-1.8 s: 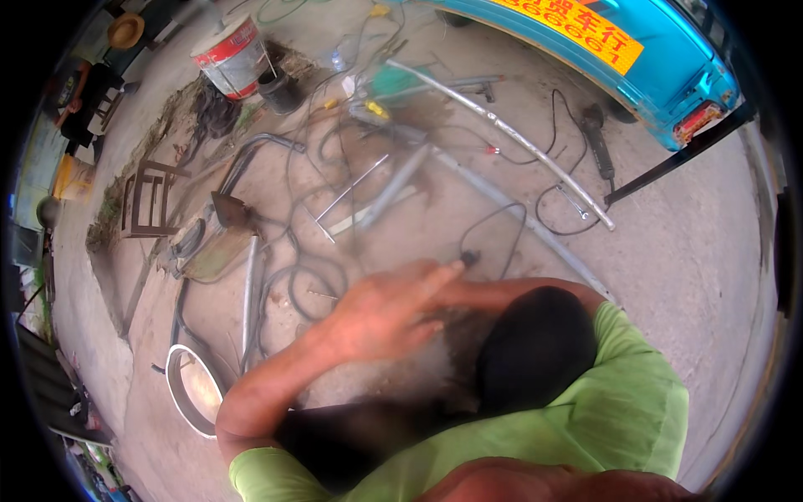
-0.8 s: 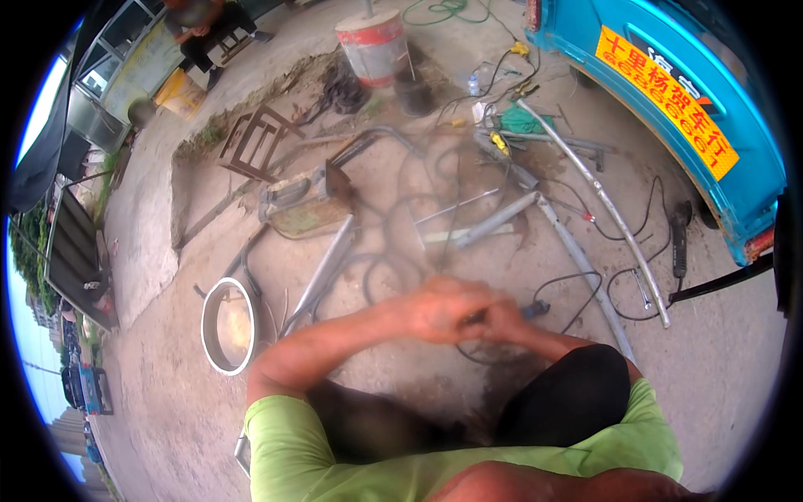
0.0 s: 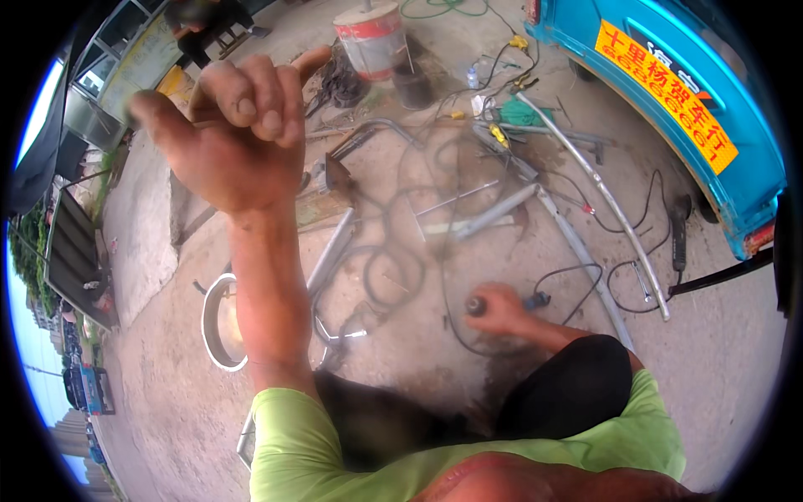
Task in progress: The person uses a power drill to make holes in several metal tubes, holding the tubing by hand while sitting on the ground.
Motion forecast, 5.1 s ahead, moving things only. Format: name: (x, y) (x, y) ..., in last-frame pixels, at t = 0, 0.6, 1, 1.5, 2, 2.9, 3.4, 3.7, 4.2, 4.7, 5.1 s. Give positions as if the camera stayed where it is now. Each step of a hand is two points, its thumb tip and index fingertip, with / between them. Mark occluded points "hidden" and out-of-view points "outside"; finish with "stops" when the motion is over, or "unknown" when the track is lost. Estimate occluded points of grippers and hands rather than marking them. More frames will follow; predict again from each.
left hand: (136, 106)/(242, 129) (85, 221)/(193, 208) (115, 193)/(228, 187) (448, 243)/(460, 257) (456, 278)/(472, 291) (470, 289)/(476, 300) (476, 290)/(477, 298) (476, 289)/(479, 297) (472, 288)/(471, 302) (475, 298)/(474, 304) (473, 296)/(476, 301)

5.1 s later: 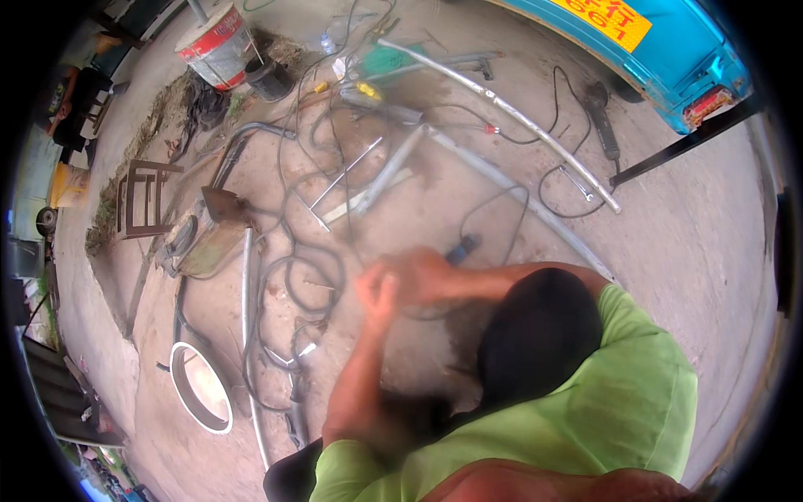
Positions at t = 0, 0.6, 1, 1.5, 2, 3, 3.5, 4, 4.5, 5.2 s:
left hand: (391, 275)/(400, 276) (400, 268)/(407, 273) (405, 267)/(412, 272) (405, 265)/(411, 268) (406, 261)/(411, 266) (391, 247)/(400, 253) (382, 248)/(393, 265) (380, 240)/(391, 253) (384, 245)/(397, 262) (386, 240)/(396, 256)
right hand: (394, 299)/(399, 282) (393, 295)/(394, 276) (397, 294)/(397, 275) (397, 294)/(396, 277) (397, 291)/(401, 274) (401, 283)/(400, 272) (396, 285)/(399, 274) (393, 279)/(399, 267) stops

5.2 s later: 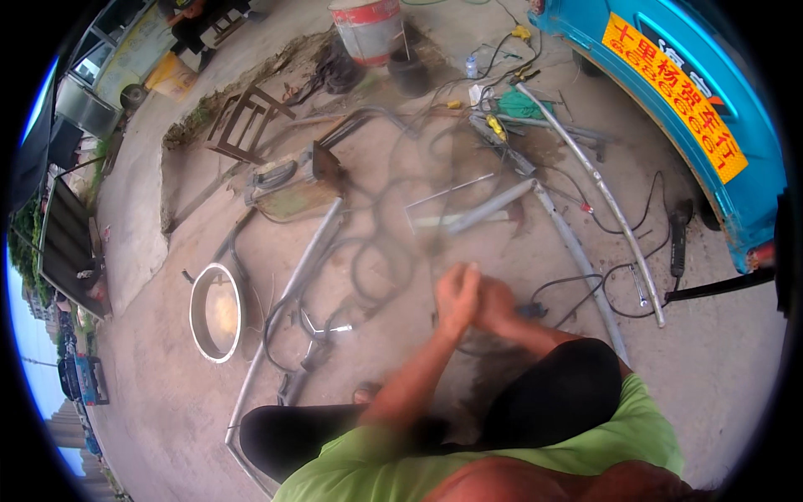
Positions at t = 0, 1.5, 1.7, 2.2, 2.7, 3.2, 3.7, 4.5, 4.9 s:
blue corded power drill: (498, 305) (496, 304) (495, 303) (492, 304) (491, 303) (495, 300) (499, 297) (450, 292) (448, 298)
left hand: (471, 265)/(472, 282) (374, 191)/(411, 179) (394, 177)/(435, 168) (311, 209)/(352, 175) (231, 241)/(271, 228) (513, 375)/(562, 312) (440, 323)/(433, 303) (446, 335)/(455, 309) (445, 338)/(456, 316)
right hand: (461, 299)/(467, 291) (461, 304)/(471, 294) (459, 305)/(468, 294) (460, 307)/(468, 295) (459, 306)/(468, 292) (460, 310)/(469, 296) (485, 276)/(489, 271) (493, 234)/(476, 239) (485, 242)/(466, 250)

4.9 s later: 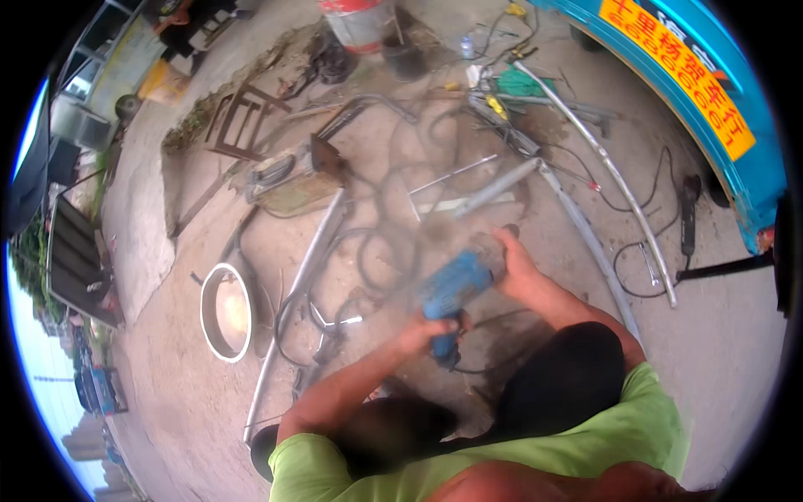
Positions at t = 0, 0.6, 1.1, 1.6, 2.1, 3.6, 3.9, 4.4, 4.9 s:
blue corded power drill: (457, 285) (361, 341) (357, 339) (365, 339) (358, 334) (495, 307) (486, 262) (510, 231) (498, 226)
dull gray metal tube with a sharp bend: (563, 200) (563, 200) (559, 197) (561, 212) (578, 219) (590, 238) stops
left hand: (455, 327)/(465, 302) (361, 387)/(373, 355) (356, 378)/(370, 360) (358, 382)/(373, 365) (348, 370)/(363, 357) (517, 397)/(449, 333) (510, 332)/(460, 289) (549, 273)/(504, 262) (537, 262)/(497, 259)
right hand: (492, 226)/(473, 235) (535, 222)/(534, 214) (570, 223)/(577, 205) (572, 239)/(578, 225) (585, 244)/(593, 229) (477, 275)/(479, 294) (465, 234)/(477, 250) (490, 214)/(496, 227) (481, 208)/(486, 220)

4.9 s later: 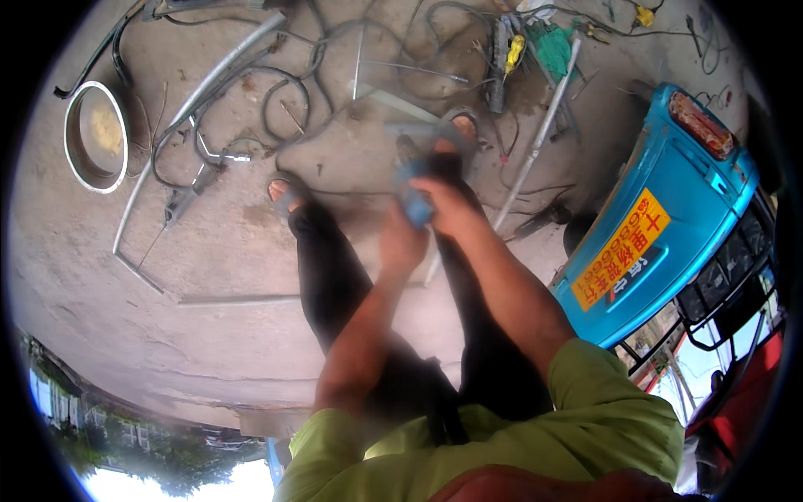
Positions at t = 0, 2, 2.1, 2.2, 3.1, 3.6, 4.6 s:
left hand: (418, 230)/(394, 197) (423, 225)/(394, 189) (423, 225)/(394, 189) (423, 226)/(394, 189) (424, 224)/(393, 188) (432, 212)/(393, 185) (435, 214)/(396, 186)

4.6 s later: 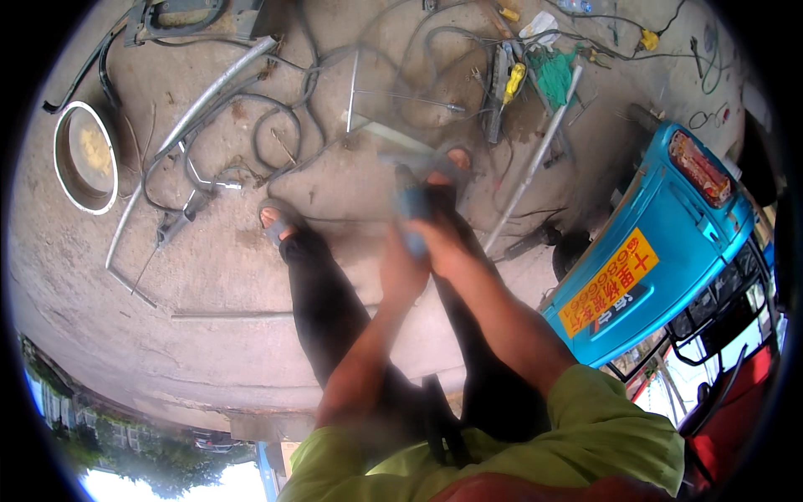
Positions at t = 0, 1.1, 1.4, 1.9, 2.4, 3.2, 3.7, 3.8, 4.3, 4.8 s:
left hand: (428, 252)/(390, 222) (427, 257)/(392, 223) (428, 258)/(391, 225) (430, 256)/(391, 225) (433, 256)/(392, 226) (428, 249)/(389, 220) (412, 247)/(378, 224) stops
right hand: (406, 218)/(413, 202) (413, 226)/(416, 206) (413, 226)/(414, 207) (413, 224)/(413, 207) (411, 220)/(413, 209) (403, 215)/(408, 204) (388, 216)/(399, 203) (386, 215)/(402, 201) (408, 206)/(430, 190) (397, 211)/(416, 197)

